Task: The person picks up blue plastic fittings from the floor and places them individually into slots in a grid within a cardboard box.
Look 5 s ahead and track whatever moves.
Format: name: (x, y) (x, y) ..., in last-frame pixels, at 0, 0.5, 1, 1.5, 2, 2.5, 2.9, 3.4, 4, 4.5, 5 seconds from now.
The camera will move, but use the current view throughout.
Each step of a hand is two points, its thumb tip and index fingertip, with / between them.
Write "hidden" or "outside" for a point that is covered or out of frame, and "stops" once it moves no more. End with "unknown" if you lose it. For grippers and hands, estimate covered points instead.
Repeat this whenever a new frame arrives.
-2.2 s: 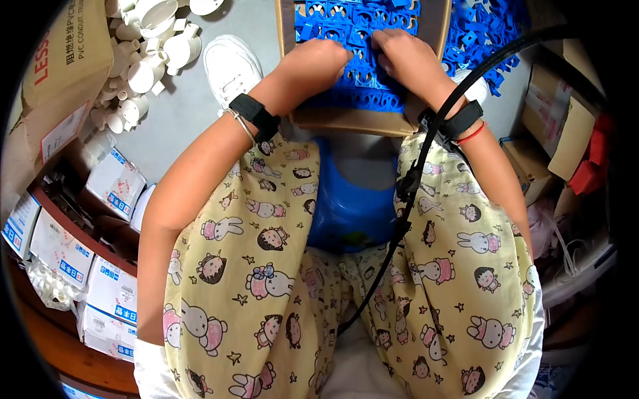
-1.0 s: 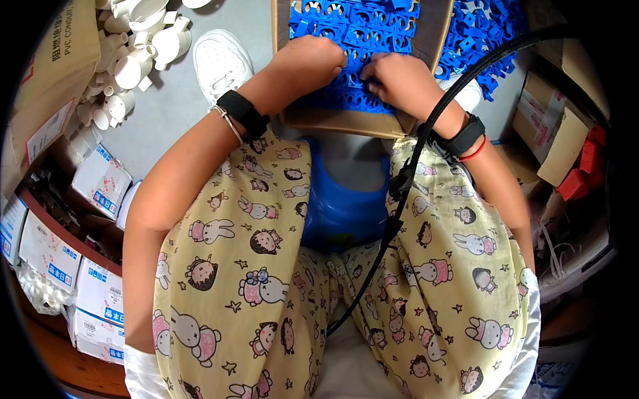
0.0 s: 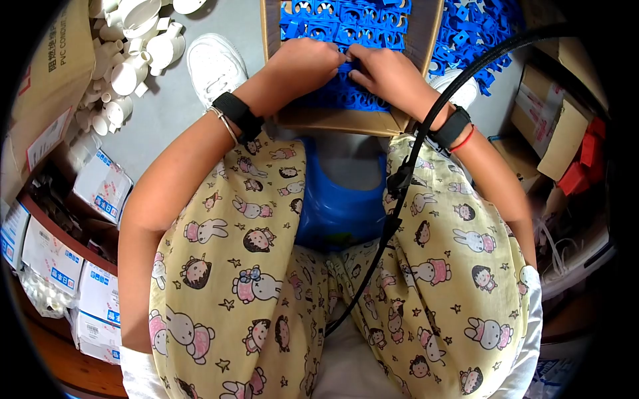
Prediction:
small blue plastic fitting: hidden hidden (348, 37) (352, 39) (357, 46) (365, 53) (378, 66) (359, 71) (359, 71) (357, 77) hidden
right hand: (353, 71)/(356, 61) (348, 68)/(350, 60) (365, 27)/(363, 15) (366, 31)/(371, 23) (370, 60)/(357, 43) (372, 61)/(379, 49) (384, 60)/(395, 50) (366, 67)/(374, 59) (366, 68)/(359, 59) (382, 82)/(370, 69) (360, 84)/(365, 72)

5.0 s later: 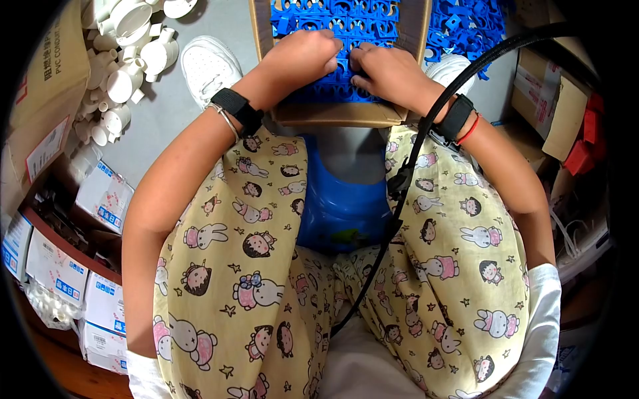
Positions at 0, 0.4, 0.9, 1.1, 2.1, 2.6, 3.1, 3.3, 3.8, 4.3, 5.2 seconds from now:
right hand: (356, 75)/(360, 62) (357, 68)/(360, 62) (354, 62)/(360, 57) (352, 61)/(357, 53) (350, 78)/(351, 67) (347, 61)/(349, 50) (350, 66)/(353, 55) (355, 80)/(356, 71) (356, 77)/(355, 70) (352, 63)/(353, 54) (349, 59)/(354, 55)

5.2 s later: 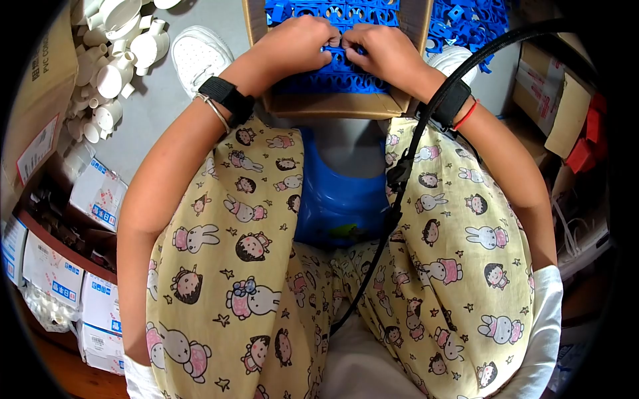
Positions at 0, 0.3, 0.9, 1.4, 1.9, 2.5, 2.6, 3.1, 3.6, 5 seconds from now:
left hand: (327, 49)/(331, 37) (329, 53)/(331, 37) (330, 49)/(329, 39) (324, 49)/(327, 36) (311, 48)/(312, 40) (314, 44)/(309, 40) (315, 44)/(309, 40) (315, 44)/(309, 38) (316, 52)/(314, 38) (314, 50)/(311, 39)
right hand: (348, 47)/(353, 43) (348, 46)/(353, 42) (347, 44)/(353, 41) (343, 47)/(346, 39) stops

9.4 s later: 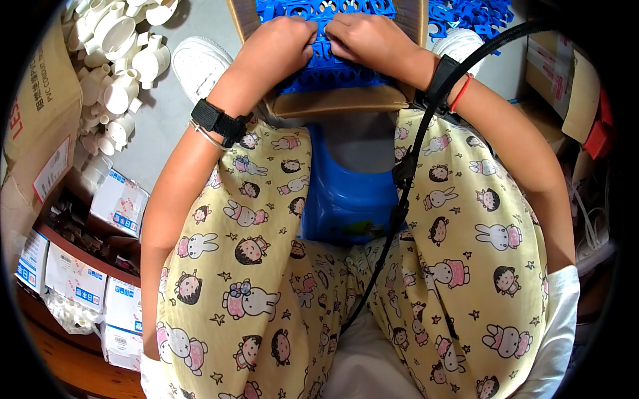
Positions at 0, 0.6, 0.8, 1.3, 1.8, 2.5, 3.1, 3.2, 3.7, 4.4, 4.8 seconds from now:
left hand: (311, 43)/(307, 35) (310, 44)/(306, 35) (310, 43)/(307, 35) (309, 49)/(308, 35) (308, 47)/(310, 34) (292, 30)/(305, 25) (289, 40)/(294, 35) (292, 43)/(295, 36) (297, 46)/(297, 40) (297, 44)/(300, 38) (299, 42)/(303, 36)
right hand: (333, 40)/(337, 31) (334, 41)/(336, 31) (334, 39)/(336, 30) (333, 40)/(331, 29) (341, 36)/(336, 31) (339, 26)/(338, 23) (382, 4)/outside (379, 7)/(380, 2) (376, 12)/(380, 7) (346, 37)/(349, 35) (345, 37)/(346, 34)

